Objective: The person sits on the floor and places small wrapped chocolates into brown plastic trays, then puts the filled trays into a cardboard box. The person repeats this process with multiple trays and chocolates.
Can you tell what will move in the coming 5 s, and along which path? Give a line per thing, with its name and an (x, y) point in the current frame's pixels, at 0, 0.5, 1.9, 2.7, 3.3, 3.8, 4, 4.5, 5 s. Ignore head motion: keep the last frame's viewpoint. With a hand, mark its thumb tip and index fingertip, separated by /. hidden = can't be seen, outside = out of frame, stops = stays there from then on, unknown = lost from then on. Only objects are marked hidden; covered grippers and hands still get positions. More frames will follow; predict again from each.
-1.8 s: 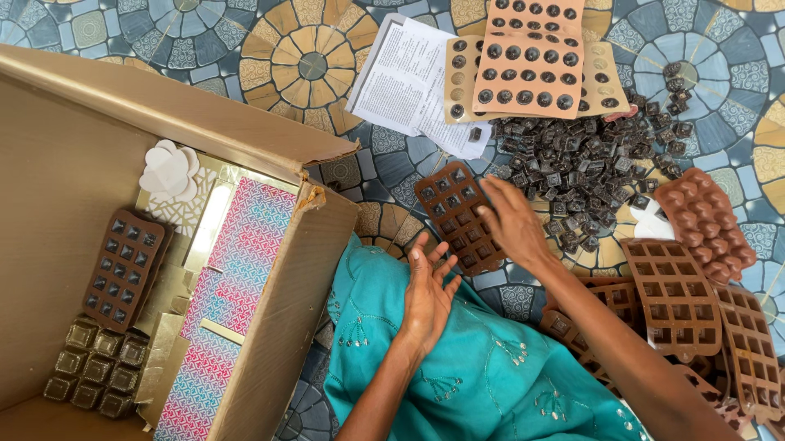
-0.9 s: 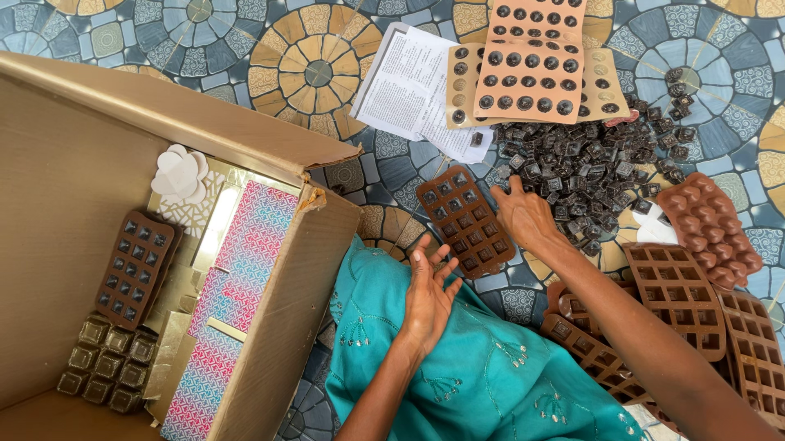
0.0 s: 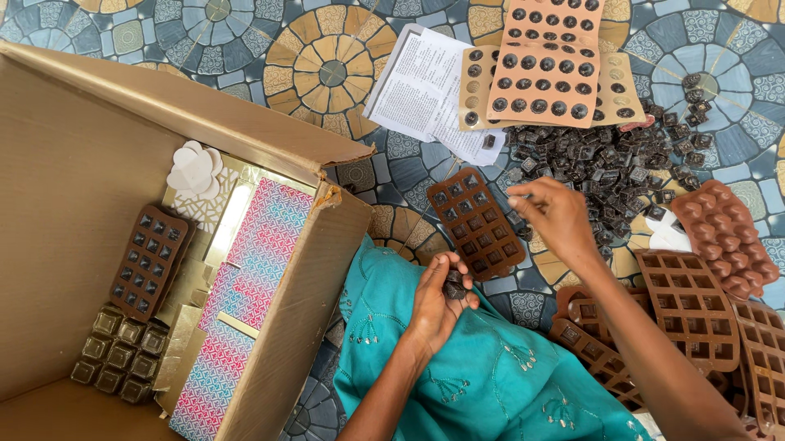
dark square chocolate: hidden (520, 229) (499, 216) (492, 215) stops
dark square chocolate: hidden hidden hidden hidden hidden (502, 226) (496, 225) (480, 223) (476, 223)
right hand: (509, 211)/(505, 199) (532, 239)/(518, 225) (490, 226)/(498, 214) (486, 225)/(490, 217) (501, 218)/(503, 220) (512, 227)/(500, 212) (504, 227)/(495, 214) (485, 224)/(479, 213) (480, 223)/(476, 214)

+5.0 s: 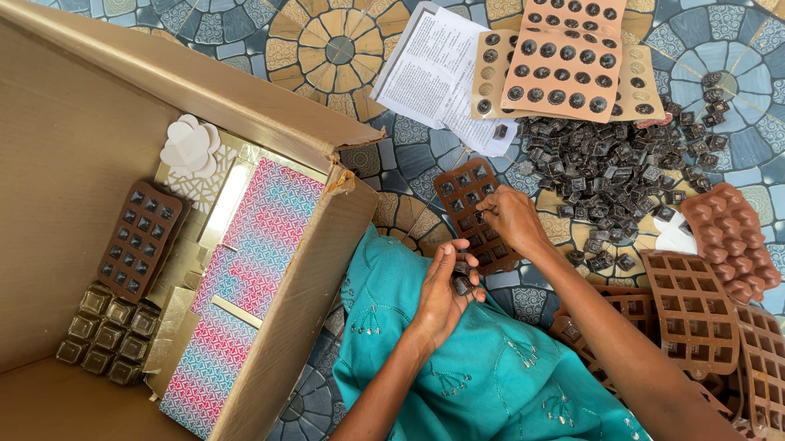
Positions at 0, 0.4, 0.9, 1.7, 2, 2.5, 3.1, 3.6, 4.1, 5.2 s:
dark square chocolate: hidden hidden hidden hidden hidden hidden (468, 255) (517, 223) (510, 226) (507, 226)
left hand: (445, 246)/(468, 246) (445, 246)/(468, 245) (435, 243)/(464, 234) (432, 244)/(452, 230) (424, 245)/(428, 228) (418, 248)/(420, 229) (417, 248)/(424, 227) (420, 247)/(429, 226) (422, 247)/(434, 226) (422, 248)/(436, 227)
right hand: (486, 216)/(482, 207) (487, 216)/(481, 207) (475, 228)/(474, 223) (473, 220)/(470, 212) (471, 220)/(467, 211) (467, 243)/(462, 236) (475, 252)/(466, 243) (521, 231)/(515, 211) (505, 237)/(512, 217) (502, 247)/(509, 229)

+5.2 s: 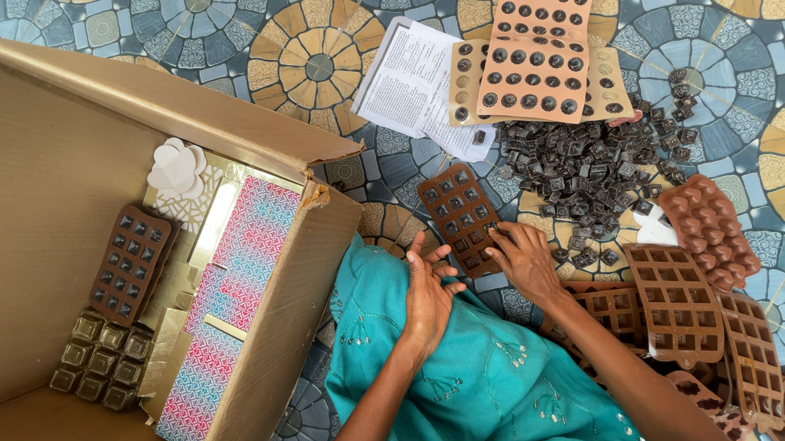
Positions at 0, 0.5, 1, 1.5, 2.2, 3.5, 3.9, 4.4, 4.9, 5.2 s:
second handful of dark chocolates: (556, 196) (553, 190) (553, 191) (491, 245) (444, 280) (446, 282) (446, 279) (445, 276) hidden hidden
dark square chocolate: hidden hidden hidden hidden hidden hidden hidden (444, 263) (467, 239) (461, 242)
left hand: (408, 254)/(422, 233) (409, 254)/(423, 231) (409, 254)/(425, 231) (413, 251)/(432, 233) (427, 250)/(446, 256) (430, 252)/(448, 255) (428, 252)/(450, 253) (417, 250)/(449, 240) (414, 251)/(433, 233) (414, 250)/(433, 233)
right hand: (490, 248)/(495, 231) (537, 205)/(540, 184) (557, 199)/(543, 181) (489, 251)/(481, 228) (497, 226)/(481, 220) (490, 242)/(478, 232) (488, 249)/(478, 237) (456, 262)/(447, 248) (472, 237)/(471, 231) (470, 249)/(468, 243)

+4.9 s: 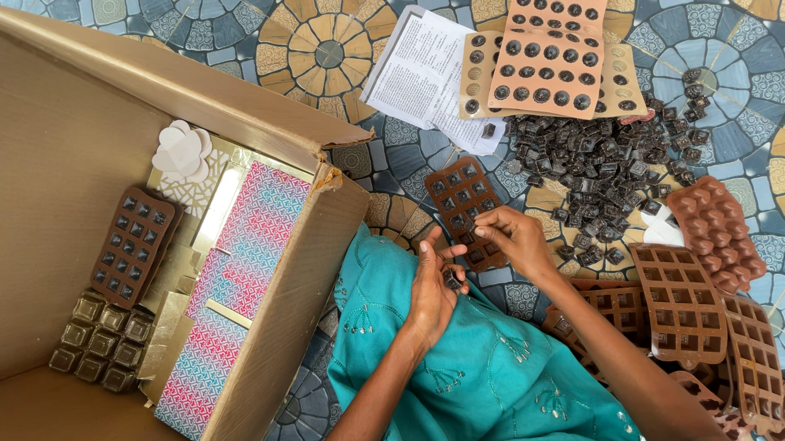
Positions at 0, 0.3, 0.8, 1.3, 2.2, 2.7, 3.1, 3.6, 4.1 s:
dark square chocolate: (451, 281) (451, 280) (450, 277) (449, 254) (509, 236) stops
right hand: (478, 232)/(477, 227) (475, 245)/(473, 239) (481, 251)/(467, 237) (458, 259)/(458, 240) (512, 245)/(511, 243) (519, 247)/(513, 243) (522, 252)/(509, 244) (556, 228)/(551, 207) (553, 222)/(545, 203)

